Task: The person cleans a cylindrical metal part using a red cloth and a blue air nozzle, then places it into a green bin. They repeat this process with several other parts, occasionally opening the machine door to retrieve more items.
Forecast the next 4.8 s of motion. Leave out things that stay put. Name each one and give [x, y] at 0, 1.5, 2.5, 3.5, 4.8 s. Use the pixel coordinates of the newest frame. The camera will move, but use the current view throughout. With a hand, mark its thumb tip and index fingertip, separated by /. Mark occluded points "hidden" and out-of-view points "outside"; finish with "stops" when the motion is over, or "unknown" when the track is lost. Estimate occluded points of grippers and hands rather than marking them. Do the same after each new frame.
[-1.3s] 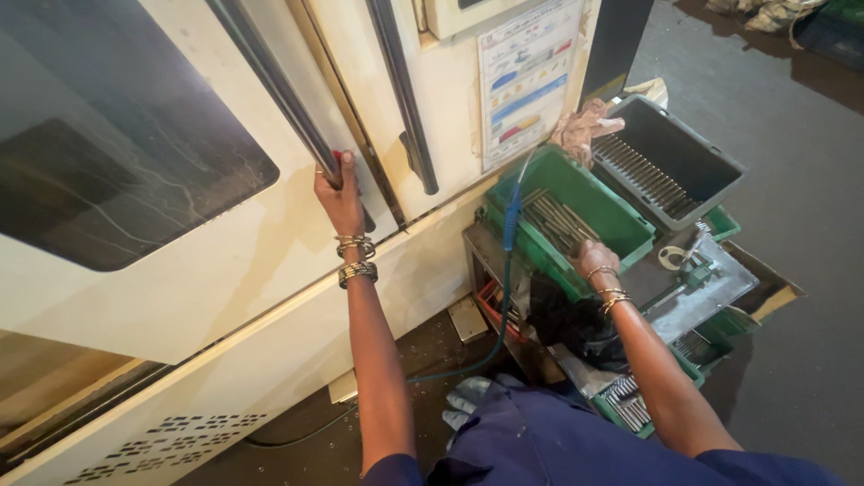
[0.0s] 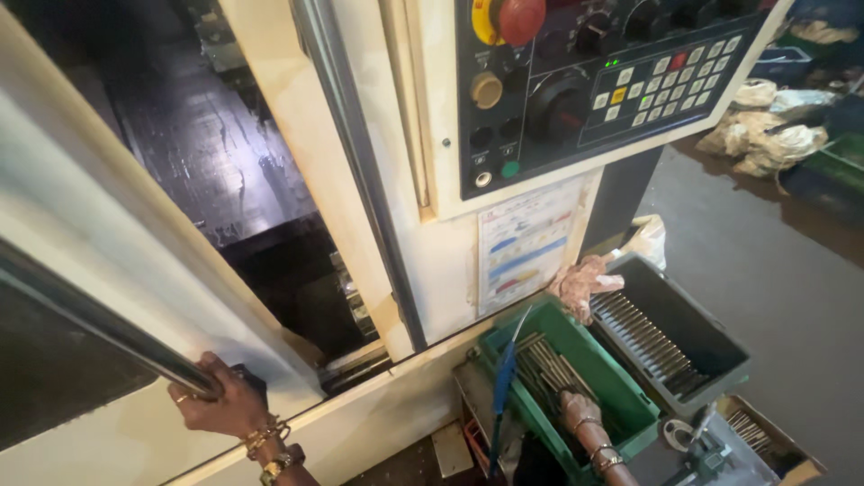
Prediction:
cream sliding machine door with window: [95, 324] outside outside outside outside
dull metal rod: hidden [370, 394] [313, 212] [283, 184] [259, 196]
shiny machined metal rod: hidden hidden [281, 192] [270, 197] [288, 208]
left hand: [208, 349]/[204, 363] [138, 393]/[145, 400] [121, 404]/[130, 411] [110, 419]/[126, 425] [118, 410]/[130, 418]
right hand: [562, 383]/[561, 380] [403, 361]/[390, 350] [309, 207]/[303, 207] [279, 186]/[281, 192] [278, 225]/[277, 191]

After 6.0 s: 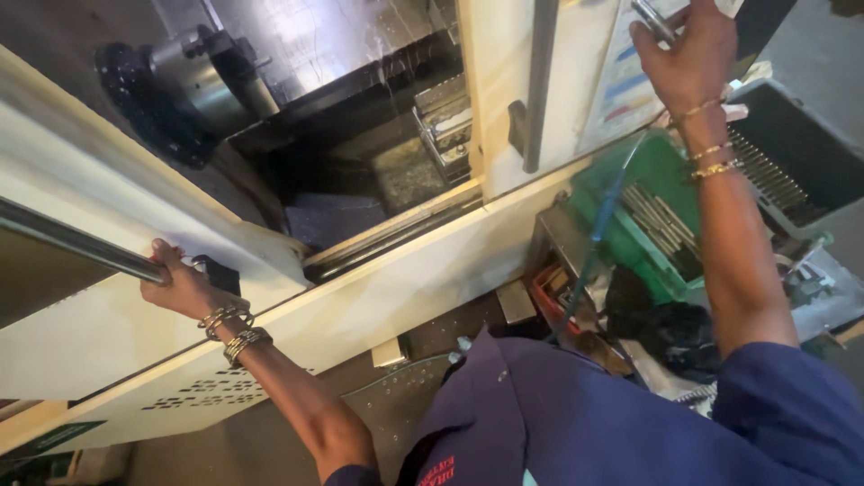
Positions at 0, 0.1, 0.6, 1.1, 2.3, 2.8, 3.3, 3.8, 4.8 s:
cream sliding machine door with window: [88, 263] [80, 265] [87, 244] [180, 174] [217, 36] [247, 50] [340, 209] stops
shiny machined metal rod: [656, 23] [650, 16] [611, 33] [602, 71] [540, 216] [525, 229] [524, 239] [492, 247] [522, 249]
left hand: [156, 242]/[170, 248] [153, 245]/[166, 251] [200, 237]/[210, 245] [328, 173]/[333, 179] [419, 137]/[407, 130] [437, 129]/[427, 125] [505, 221]/[455, 200] [501, 253]/[468, 234] [526, 265]/[493, 240]
right hand: [637, 35]/[674, 14] [630, 30]/[665, 10] [605, 44]/outside [577, 79]/outside [539, 231]/[531, 213] [529, 243]/[522, 226] [531, 245]/[523, 232] [518, 248]/[512, 231] [543, 227]/[535, 214]

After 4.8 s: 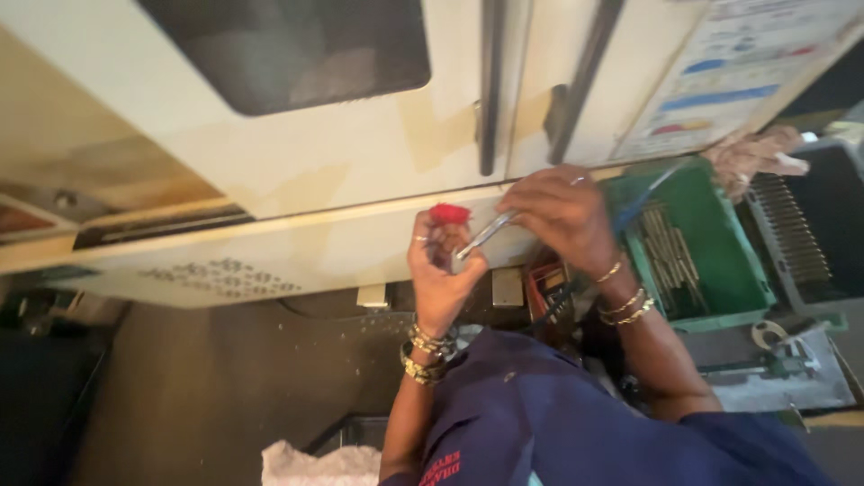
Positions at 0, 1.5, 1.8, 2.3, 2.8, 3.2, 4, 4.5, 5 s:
shiny machined metal rod: [486, 235] [477, 220] [476, 216] [485, 225] [474, 221] [473, 225] [477, 245] [505, 198] [501, 212]
left hand: [483, 251]/[460, 216] [460, 216]/[429, 169] [462, 215]/[430, 168] [467, 216]/[442, 171] [451, 218]/[416, 163] [478, 233]/[454, 192] [474, 263]/[462, 211] [449, 244]/[371, 176] [458, 236]/[424, 190]
right hand: [513, 221]/[508, 205] [474, 238]/[492, 208] [474, 230]/[508, 233] [481, 236]/[499, 216] [483, 235]/[489, 211] [504, 228]/[494, 205] [512, 238]/[500, 220] [525, 202]/[524, 183] [523, 212]/[522, 192]

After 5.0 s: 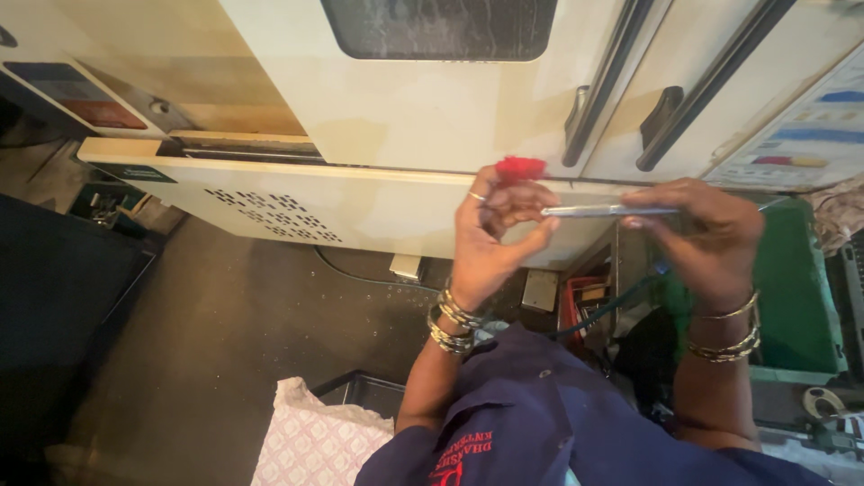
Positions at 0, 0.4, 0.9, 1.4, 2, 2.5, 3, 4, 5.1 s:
shiny machined metal rod: [607, 211] [630, 198] [590, 231] [586, 218] [546, 209] [537, 208] [441, 210] [391, 229] [365, 234]
blue air gun: [723, 247] [723, 247] [723, 247] [723, 247] [723, 247] [723, 247] [724, 233] [594, 295] [343, 394]
left hand: [555, 225]/[533, 171] [527, 214]/[460, 146] [588, 237]/[566, 187] [582, 223]/[557, 182] [542, 191]/[512, 145] [540, 192]/[531, 152] [466, 199]/[487, 210] [392, 191]/[409, 181] [309, 202]/[322, 195]
right hand: [628, 216]/[635, 195] [642, 201]/[648, 189] [582, 218]/[575, 197] [564, 227]/[553, 215] [567, 233]/[576, 220] [551, 257]/[552, 223] [656, 226]/[679, 213] [619, 259]/[621, 245] [441, 331]/[429, 302]

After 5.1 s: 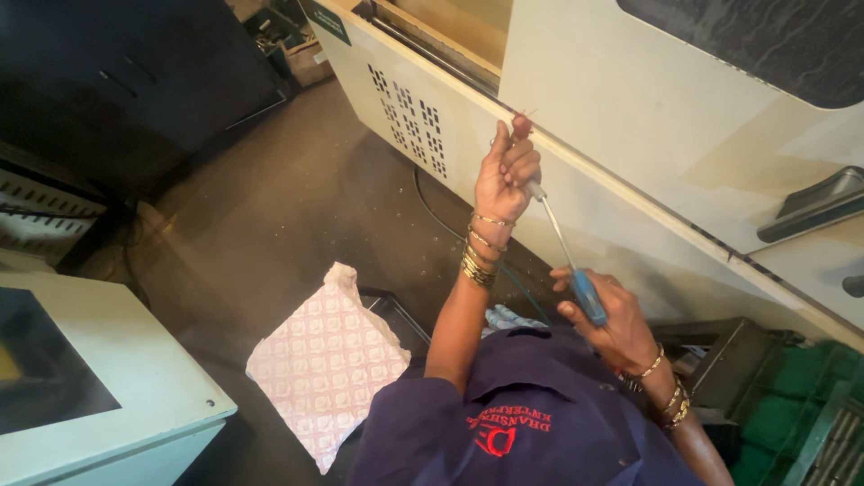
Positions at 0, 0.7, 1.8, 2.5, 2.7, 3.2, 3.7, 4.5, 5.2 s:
shiny machined metal rod: [528, 181] [540, 189] [483, 142] [517, 185] [518, 180] [529, 159] [571, 164] [698, 289] [687, 335]
blue air gun: [587, 296] [588, 281] [597, 287] [578, 279] [579, 283] [644, 251] outside outside outside
dark checked cloth: [677, 455] [677, 455] [677, 455] [677, 455] [677, 455] [677, 455] [677, 455] [664, 447] outside
left hand: [498, 123]/[516, 123] [523, 134]/[545, 141] [497, 126]/[512, 105] [484, 128]/[514, 117] [486, 128]/[513, 117] [521, 120]/[531, 111] [568, 110]/[589, 123] [727, 241]/[723, 280] [729, 305]/[723, 340]
right hand: [559, 306]/[559, 274] [562, 290]/[569, 285] [568, 297]/[569, 278] [550, 296]/[555, 280] [550, 298]/[555, 283] [560, 267]/[574, 266] outside [705, 457]/[735, 471] outside

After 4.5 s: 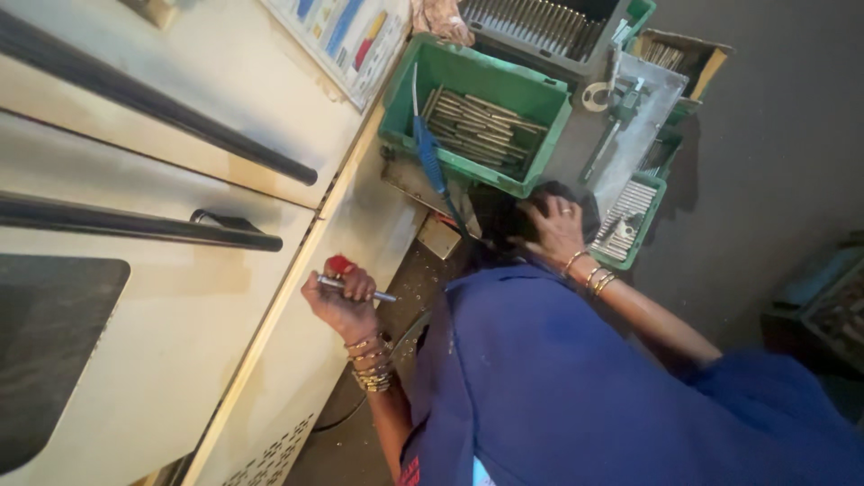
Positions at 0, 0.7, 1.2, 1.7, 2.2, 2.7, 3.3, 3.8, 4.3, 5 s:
shiny machined metal rod: [356, 288] [401, 294] [407, 305] [415, 297] [541, 238] hidden hidden hidden [473, 278] [389, 304]
dark checked cloth: [533, 220] [706, 163] [754, 234] [628, 138] [556, 152] stops
yellow-handled deburring tool: hidden hidden hidden hidden hidden hidden hidden [633, 236] [591, 314] [493, 288]
left hand: [307, 271]/[345, 268] [366, 266]/[402, 262] [370, 280]/[410, 275] [413, 271]/[429, 276] [544, 248]/[552, 224] [555, 250]/[551, 234] [555, 237]/[551, 227] [562, 261]/[560, 247] [487, 264]/[489, 268] [404, 303]/[404, 272]
right hand: [522, 230]/[528, 211] [805, 157]/[781, 143] outside/[848, 217] [729, 105]/[698, 74] [607, 243]/[625, 233] [580, 203]/[588, 200] [570, 207]/[576, 202] [621, 238]/[631, 229] [579, 316]/[585, 308] [513, 307]/[498, 285]

